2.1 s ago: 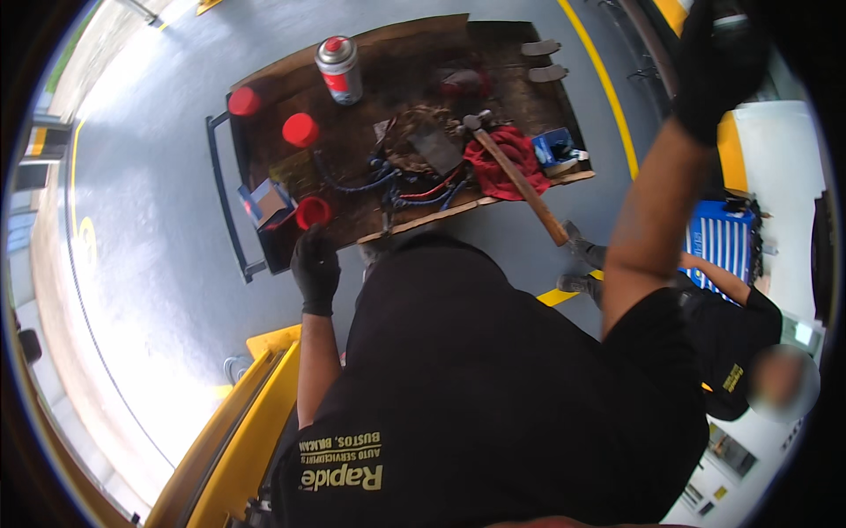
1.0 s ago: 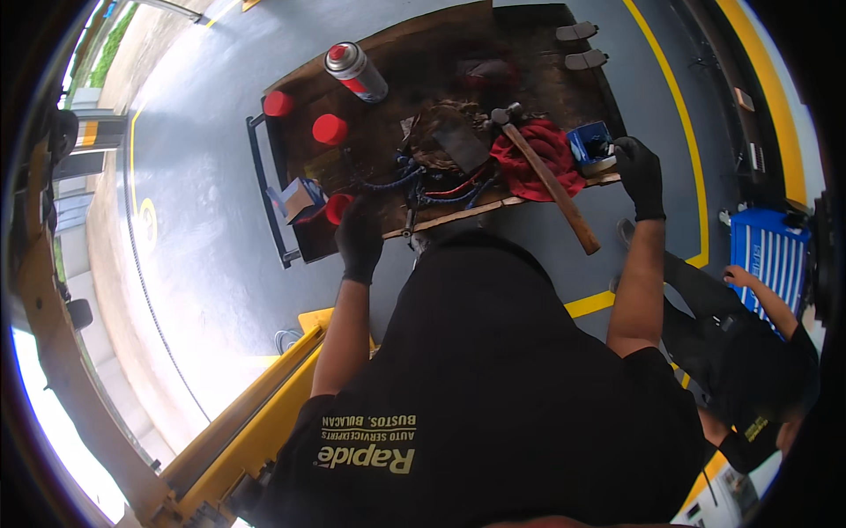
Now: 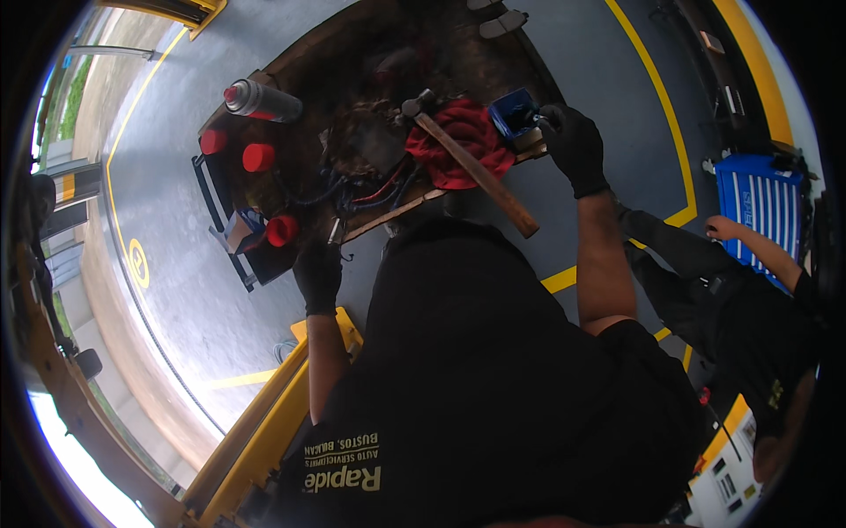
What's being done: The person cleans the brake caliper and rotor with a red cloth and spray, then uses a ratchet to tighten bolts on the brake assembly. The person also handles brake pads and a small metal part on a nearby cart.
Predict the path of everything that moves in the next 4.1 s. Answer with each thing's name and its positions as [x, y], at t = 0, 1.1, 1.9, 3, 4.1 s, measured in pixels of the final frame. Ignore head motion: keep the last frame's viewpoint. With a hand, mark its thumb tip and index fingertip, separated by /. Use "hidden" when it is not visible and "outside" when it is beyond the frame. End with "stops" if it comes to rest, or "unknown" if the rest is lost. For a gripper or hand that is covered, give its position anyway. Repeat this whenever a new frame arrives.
metal caliper slide pin: [336, 234] [420, 155] [533, 124] stops
left hand: [332, 244]/[327, 246] [402, 176]/[396, 164] [528, 134]/[529, 118] [516, 119]/[510, 119] [520, 133]/[516, 116]

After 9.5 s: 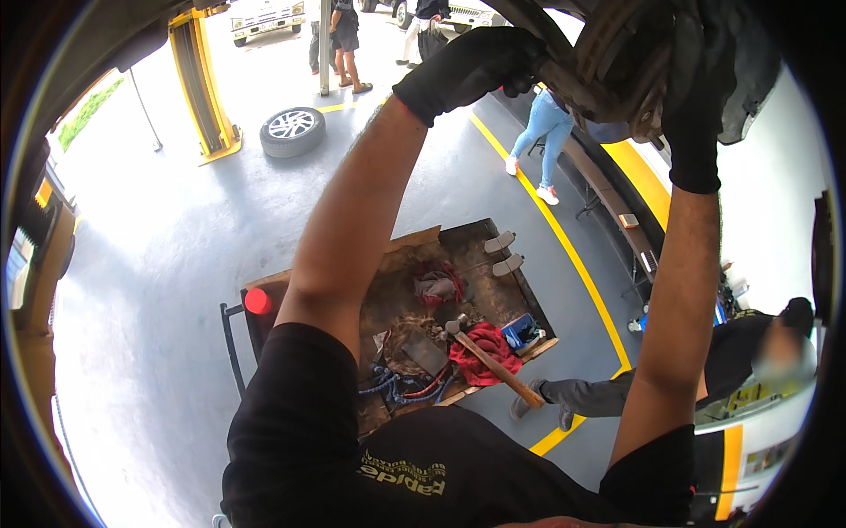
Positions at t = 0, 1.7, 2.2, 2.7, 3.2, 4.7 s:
red cloth: [484, 354] [484, 354] [491, 363] [443, 191] [536, 109] [517, 82]
brake rotor and hub assembly: [624, 61] hidden hidden [643, 81] [643, 81] [595, 51]
left hand: [525, 64]/[540, 59] [465, 360]/[468, 350] [473, 371]/[471, 365] [409, 189]/[434, 197] [546, 36]/[553, 28] [534, 63]/[539, 29]

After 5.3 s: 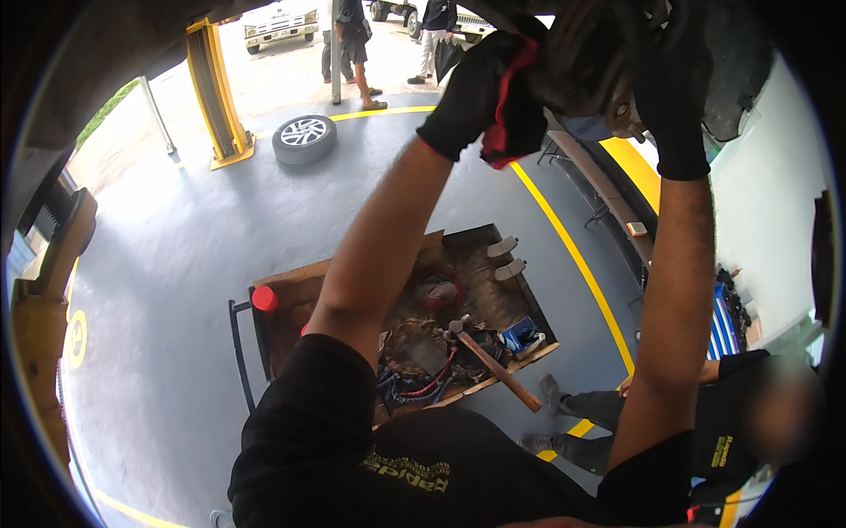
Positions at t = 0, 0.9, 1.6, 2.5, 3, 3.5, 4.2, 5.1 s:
red cloth: [513, 108] [522, 102] [509, 102] [444, 367] stops
left hand: [510, 55]/[526, 51] [515, 49]/[534, 52] [502, 45]/[525, 48] [469, 300]/[464, 284] [501, 57]/[520, 54] [514, 65]/[530, 69] [505, 68]/[522, 68] [500, 60]/[519, 54]

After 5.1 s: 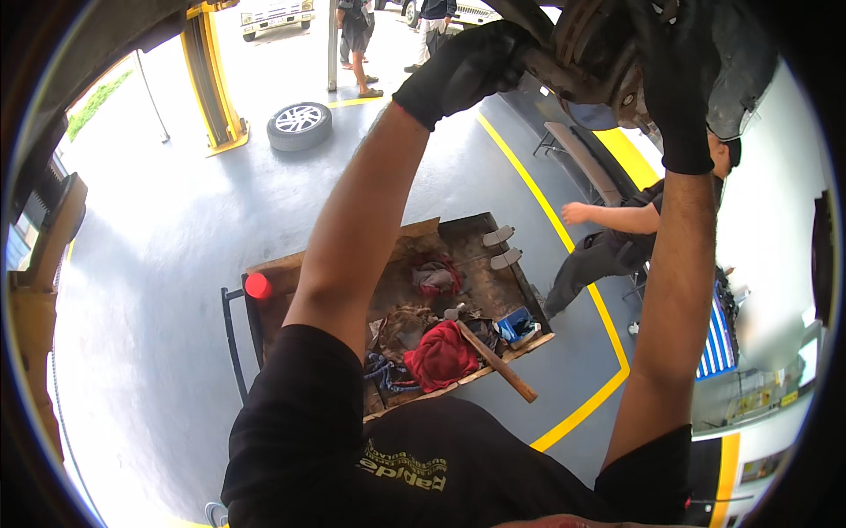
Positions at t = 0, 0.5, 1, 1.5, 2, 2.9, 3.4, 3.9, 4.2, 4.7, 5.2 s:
left hand: [503, 42]/[522, 38] [509, 56]/[524, 42] [518, 54]/[536, 45] [507, 55]/[528, 42] [511, 57]/[528, 43] [527, 59]/[533, 61] [509, 26]/[529, 49] [498, 31]/[528, 38] [480, 14]/[513, 24] [486, 19]/[523, 38] [523, 78]/[529, 47]
right hand: [648, 30]/outside [641, 9]/outside [645, 8]/outside [648, 18]/outside [641, 10]/outside [643, 30]/outside [650, 14]/outside [649, 14]/outside [652, 8]/outside outside [640, 4]/outside

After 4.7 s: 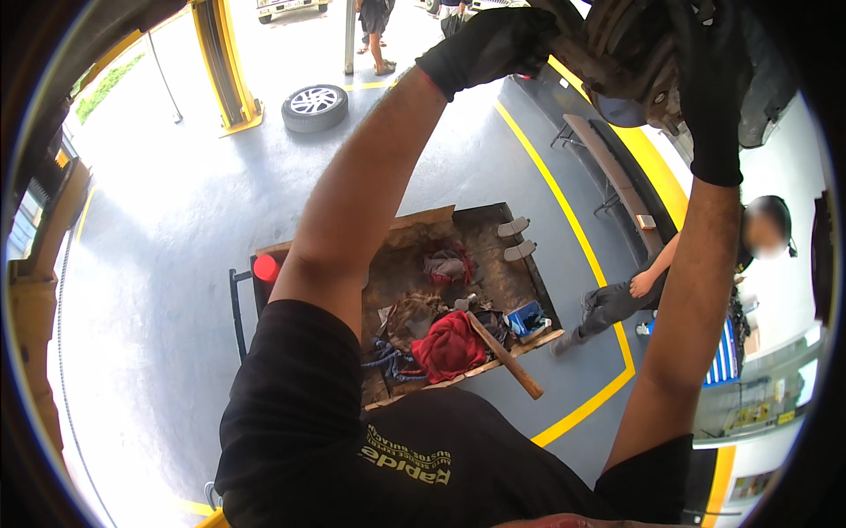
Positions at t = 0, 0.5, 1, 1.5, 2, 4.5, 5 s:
red cloth: [448, 347] [448, 347] [448, 347] [448, 347] [448, 347] [474, 85] hidden
brake rotor and hub assembly: [632, 48] [635, 43] [632, 48] [635, 39] [637, 40] [624, 77] [691, 58]
left hand: [516, 3]/[553, 26] [552, 67]/[561, 36] [533, 20]/[561, 27] [554, 57]/[559, 31] [550, 25]/[574, 34] [444, 55]/[469, 55] [473, 2]/outside

